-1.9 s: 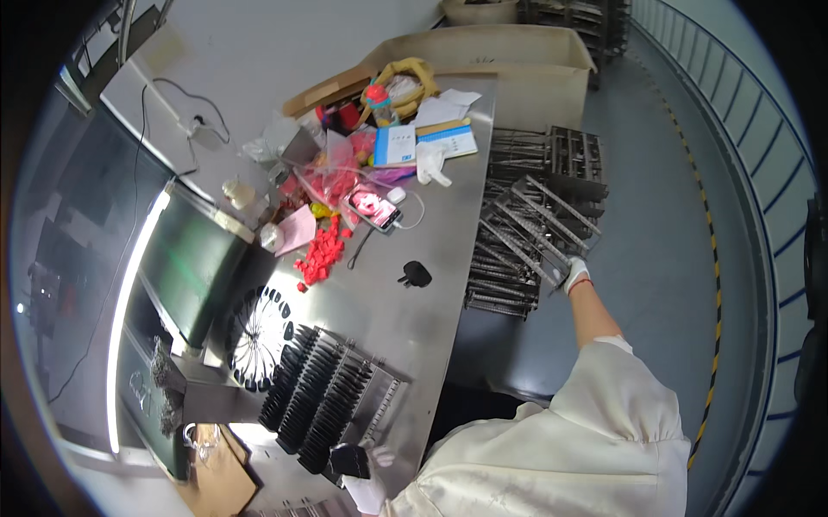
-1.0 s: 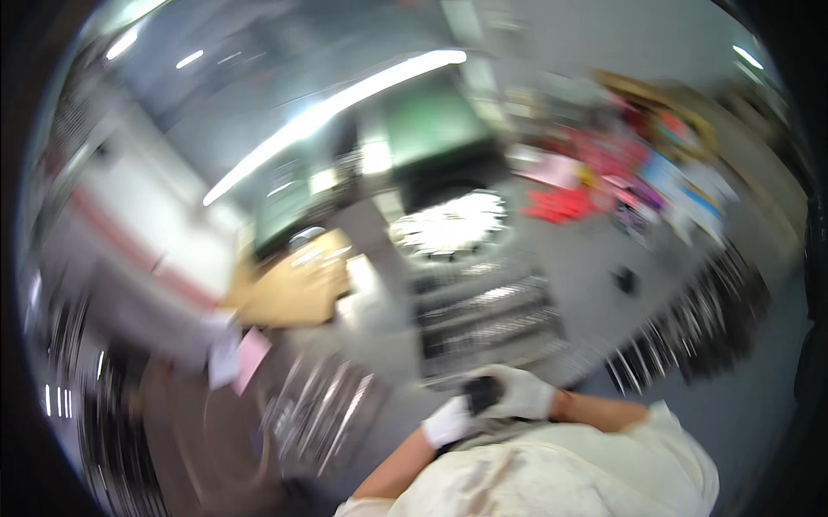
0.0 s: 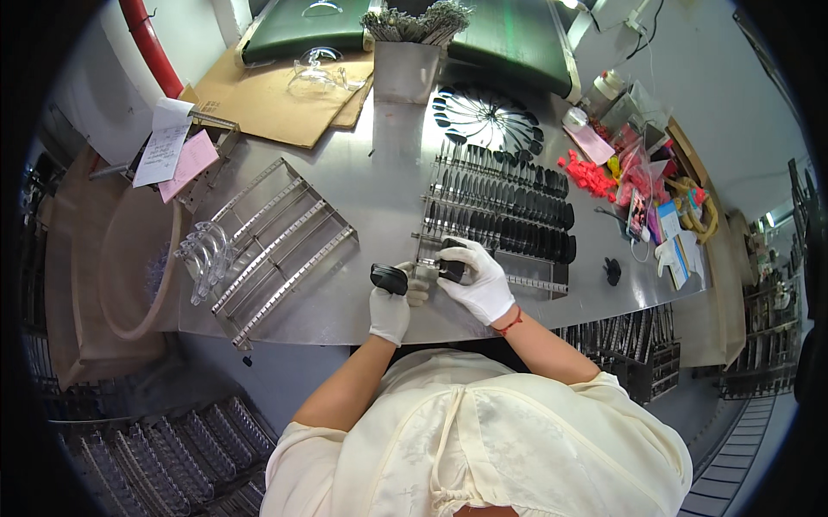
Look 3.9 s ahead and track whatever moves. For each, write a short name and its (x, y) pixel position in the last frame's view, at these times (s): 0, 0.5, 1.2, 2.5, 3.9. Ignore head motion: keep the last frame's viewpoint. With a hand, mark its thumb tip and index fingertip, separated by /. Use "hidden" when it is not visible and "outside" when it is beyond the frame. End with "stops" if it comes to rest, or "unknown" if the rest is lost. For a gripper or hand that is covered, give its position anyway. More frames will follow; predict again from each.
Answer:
stack of black lenses: (388, 278) (384, 274) (355, 279) (546, 305) (537, 281)
small stack of black lenses: (452, 262) (433, 265) (483, 274) hidden hidden
left hand: (406, 273)/(410, 265) (400, 271)/(404, 261) (373, 269)/(381, 266) (486, 330)/(489, 310) (457, 288)/(453, 238)
right hand: (441, 281)/(441, 254) (424, 285)/(416, 262) (489, 302)/(488, 269) (544, 320)/(538, 280) (527, 304)/(526, 280)

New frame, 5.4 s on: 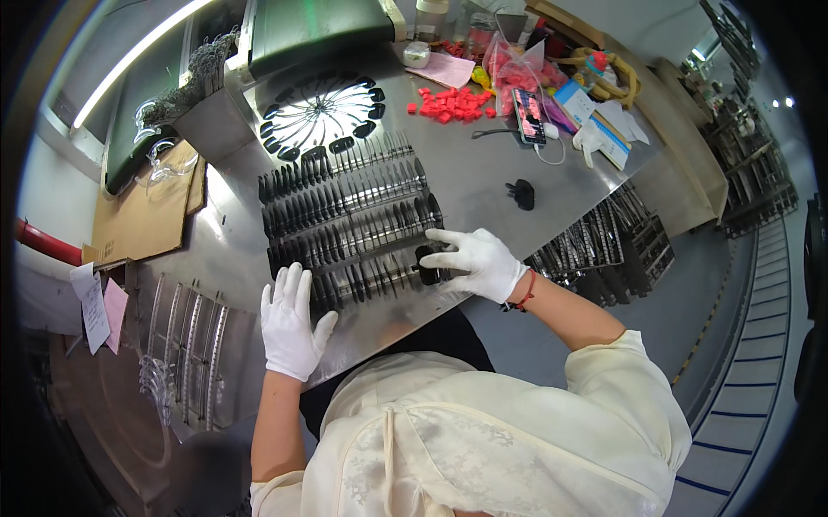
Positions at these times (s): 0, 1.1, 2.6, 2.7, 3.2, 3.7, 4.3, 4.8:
metal rack of black lenses: (352, 222) (349, 233) (358, 241) (347, 239) (331, 217) (353, 220) (384, 211) (395, 208)
thin metal rod: hidden hidden hidden hidden (162, 92) (109, 296) (189, 319) (212, 311)
left hand: (331, 314)/(302, 272) (425, 304)/(429, 255) (173, 110)/(164, 106) (175, 98)/(167, 96) (154, 91)/(152, 92) (91, 302)/(87, 299) (174, 318)/(186, 313) (186, 309)/(197, 306)
right hand: (446, 290)/(428, 262) (451, 269)/(458, 222) (458, 275)/(458, 250) (445, 280)/(447, 258) (437, 244)/(439, 234) (444, 252)/(449, 234) (471, 251)/(477, 238) (483, 245)/(490, 238)

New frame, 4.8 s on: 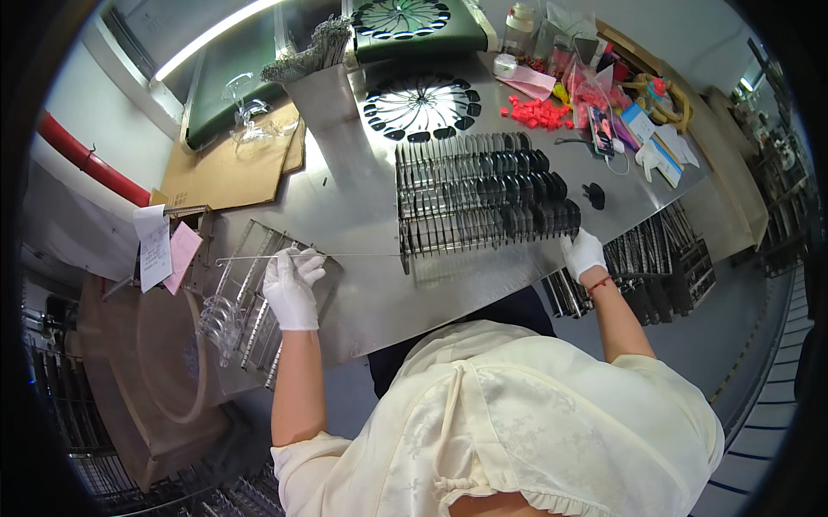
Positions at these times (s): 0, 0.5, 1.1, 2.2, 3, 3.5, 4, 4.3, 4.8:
metal rack of black lenses: (484, 196) (485, 195) (475, 196) (459, 197) (431, 214) (432, 203) (460, 174) (461, 171) (497, 126)
thin metal rod: (310, 256) (367, 251) (374, 248) (436, 246) hidden hidden hidden hidden hidden
small red clip: hidden hidden hidden hidden hidden (564, 161) (554, 221) (477, 185) (497, 130)
left hand: (282, 250)/(294, 249) (304, 244)/(316, 245) (315, 240)/(327, 241) (369, 246)/(370, 259) (372, 268)/(364, 268) (373, 256)/(363, 219) (391, 242)/(387, 241) (396, 249)/(394, 253) (418, 249)/(433, 264)
right hand: (562, 234)/(566, 230) (563, 230)/(567, 229) (555, 233)/(560, 228) (536, 242)/(540, 232) (559, 128)/(559, 131) (568, 150)/(557, 151) (541, 208)/(534, 206) (469, 190)/(479, 186) (487, 164)/(522, 109)

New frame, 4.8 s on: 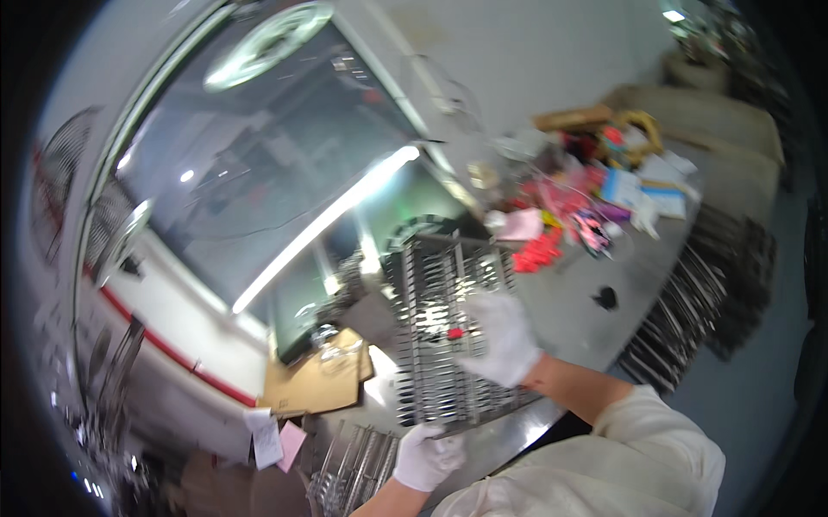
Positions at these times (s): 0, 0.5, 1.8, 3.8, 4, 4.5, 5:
metal rack of black lenses: (455, 330) (408, 249) (237, 175) hidden hidden hidden hidden
small red clip: (455, 333) (351, 202) hidden hidden hidden hidden hidden
clear plastic lens molding: hidden hidden (390, 438) outside outside (341, 462) (353, 459)
left hand: (431, 427)/(443, 434) (370, 456)/(465, 388) (389, 438)/(401, 427) (310, 516)/(318, 515) (313, 516)/(318, 515) (289, 489)/(306, 485) (300, 466)/(281, 451)
right hand: (461, 357)/(465, 310) (554, 209)/(558, 207) (237, 168)/(250, 114) (341, 463)/(358, 462) (348, 471)/(367, 467) (324, 458)/(336, 459) (332, 448)/(348, 440)

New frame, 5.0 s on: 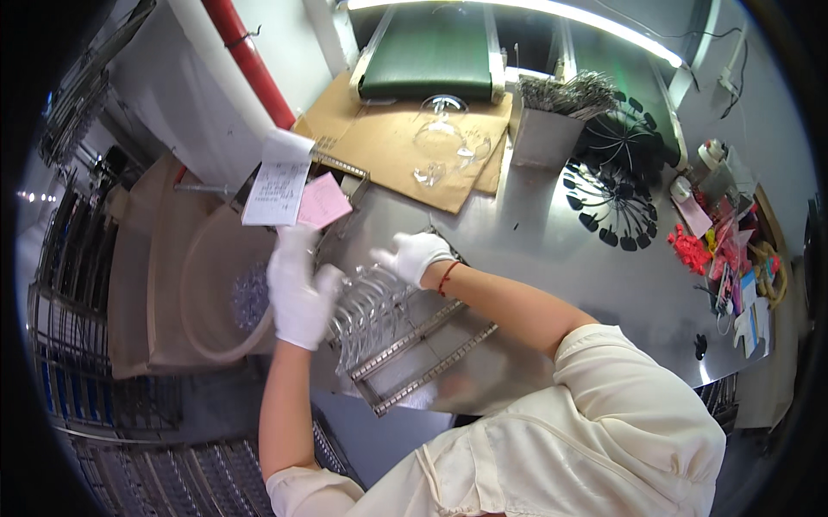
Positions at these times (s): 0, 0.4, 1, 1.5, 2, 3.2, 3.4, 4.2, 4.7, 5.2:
clear plastic lens molding: (449, 158) (441, 167) (371, 303) (320, 298) (426, 259) hidden hidden hidden hidden hidden
clear plastic lens molding: (442, 116) (442, 116) (442, 116) (442, 116) (442, 116) (400, 88) (410, 73) (327, 275) (388, 266) (419, 254)
left hand: (337, 270)/(317, 228) (373, 273)/(357, 238) (385, 308)/(391, 308) (327, 309)/(334, 311) (220, 274)/(245, 259) (423, 311)/(417, 262) (418, 288)/(408, 243) (347, 285)/(350, 286) (382, 291)/(394, 298) (228, 228)/(261, 209)
right hand: (380, 253)/(400, 249) (424, 173)/(438, 171) (420, 291)/(417, 292) (389, 270)/(413, 277) (417, 248)/(424, 249) (412, 135)/(404, 102) (427, 149)/(416, 98) (438, 250)/(446, 258) (404, 259)/(402, 282) (430, 249)/(441, 257)

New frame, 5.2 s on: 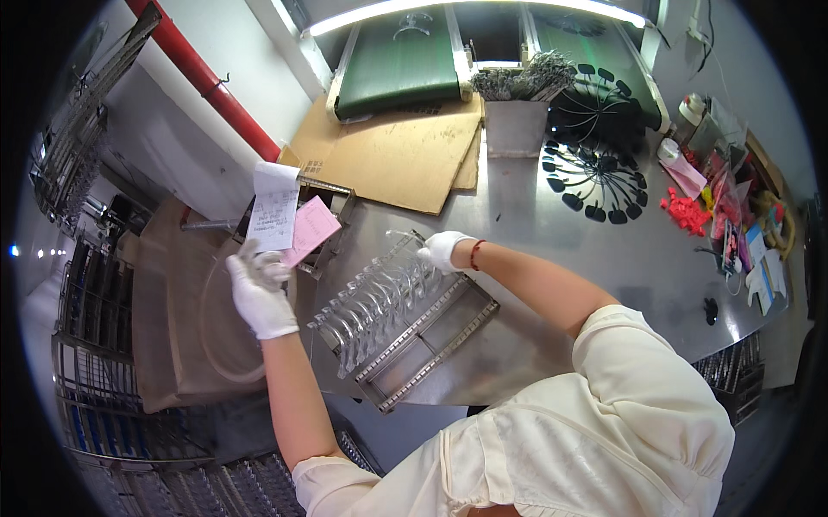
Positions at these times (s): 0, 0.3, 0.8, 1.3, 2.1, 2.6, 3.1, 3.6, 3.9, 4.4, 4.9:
empty metal rack: hidden hidden hidden hidden (604, 305) (586, 291) (585, 283) (577, 287) stops
wheel of black lenses: (599, 107) (599, 107) (599, 107) (599, 107) (599, 107) (599, 115) (614, 98) (607, 83) (602, 71) stops
left hand: (228, 260)/(255, 240) (400, 237)/(368, 203) (442, 273)/(420, 234) (422, 229)/(392, 193) (553, 326)/(547, 314) (555, 318)/(539, 307) (577, 286)/(569, 280) (595, 277)/(598, 242) (596, 283)/(599, 243) stops
right hand: (418, 253)/(432, 259) (429, 270)/(428, 263) unknown

